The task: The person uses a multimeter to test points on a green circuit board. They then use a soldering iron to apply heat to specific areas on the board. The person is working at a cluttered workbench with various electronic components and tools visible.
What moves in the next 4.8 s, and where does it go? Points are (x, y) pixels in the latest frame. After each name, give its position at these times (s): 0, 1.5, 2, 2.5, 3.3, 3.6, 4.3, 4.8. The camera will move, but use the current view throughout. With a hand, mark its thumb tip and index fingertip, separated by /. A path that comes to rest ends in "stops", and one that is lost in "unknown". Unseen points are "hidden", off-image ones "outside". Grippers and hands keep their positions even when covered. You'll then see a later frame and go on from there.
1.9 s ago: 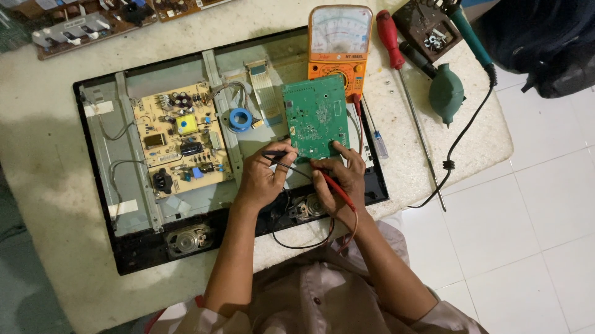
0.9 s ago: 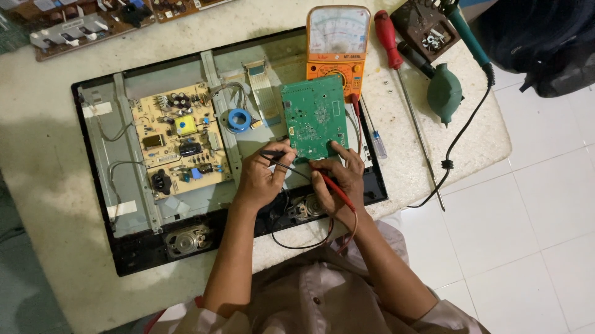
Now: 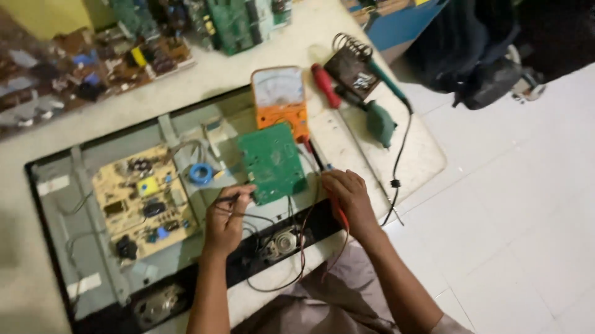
green circuit board: (272, 163) (270, 167) (268, 176) (261, 156) (267, 151) stops
teal soldering iron: (386, 81) (346, 211) (344, 227) (307, 240) (297, 235) (293, 233) stops
red multimeter probe: (340, 212) (320, 207) stops
black multimeter probe: (232, 198) hidden (234, 233) (234, 233) (234, 233) hidden hidden hidden
left hand: (243, 194)/(250, 192) (253, 182)/(243, 179) (246, 190)/(243, 169) (243, 173)/(238, 153) stops
right hand: (327, 190)/(320, 180) (357, 219)/(354, 207) (350, 237)/(347, 221) (304, 247)/(301, 232) (295, 243)/(291, 229) stops

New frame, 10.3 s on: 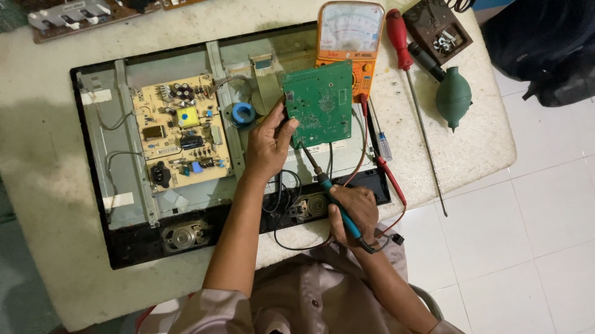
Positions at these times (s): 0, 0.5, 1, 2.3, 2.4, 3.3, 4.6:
teal soldering iron: (334, 197) (333, 197) (333, 196) (333, 195) (333, 195) (333, 205) (397, 167)
right hand: (331, 204)/(329, 190) (330, 203)/(328, 190) (330, 204)/(328, 190) (330, 202)/(329, 188) (329, 204)/(328, 188) (327, 210)/(326, 197) (379, 172)/(385, 167)

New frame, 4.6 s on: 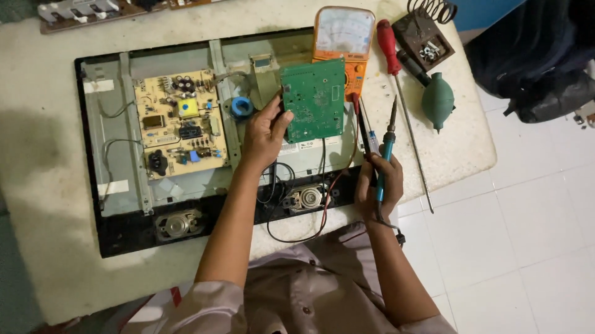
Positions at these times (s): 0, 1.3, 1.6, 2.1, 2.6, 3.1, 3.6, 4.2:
teal soldering iron: (386, 158) (382, 157) (382, 157) (358, 169) (349, 167) stops
right hand: (370, 162)/(374, 157) (367, 164)/(370, 159) (369, 164)/(370, 160) (355, 161)/(352, 156) (342, 159)/(342, 154) stops

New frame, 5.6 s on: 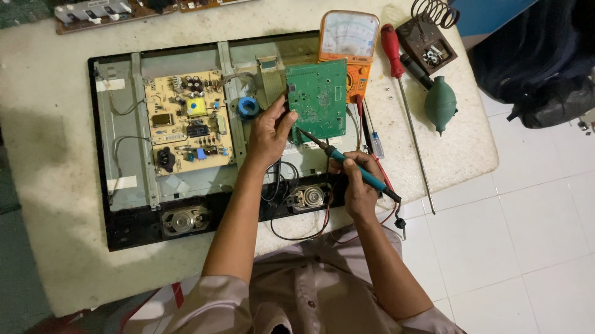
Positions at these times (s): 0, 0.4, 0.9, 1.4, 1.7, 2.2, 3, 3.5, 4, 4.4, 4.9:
teal soldering iron: (351, 166) (356, 167) (353, 167) (352, 166) (353, 166) (352, 167) (354, 168) (352, 167) (396, 160) (421, 153) (411, 147)
right hand: (347, 158)/(345, 155) (352, 159)/(349, 154) (345, 158)/(344, 154) (347, 158)/(345, 154) (344, 159)/(342, 155) (342, 158)/(341, 154) (352, 159)/(348, 156) (345, 159)/(343, 156) (395, 155)/(395, 144) (417, 151)/(414, 142) (406, 150)/(403, 141)

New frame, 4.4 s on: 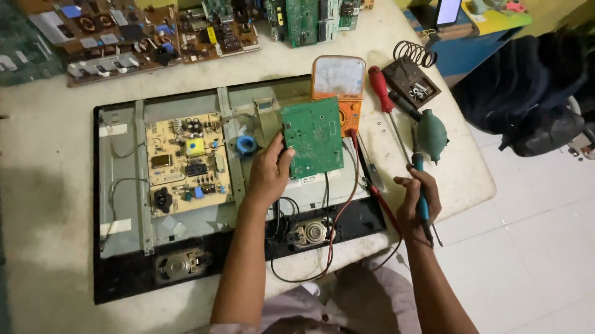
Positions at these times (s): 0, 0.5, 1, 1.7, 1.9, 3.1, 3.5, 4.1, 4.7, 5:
teal soldering iron: (419, 182) (408, 175) stops
right hand: (416, 179)/(412, 171) (404, 179)/(400, 171) stops

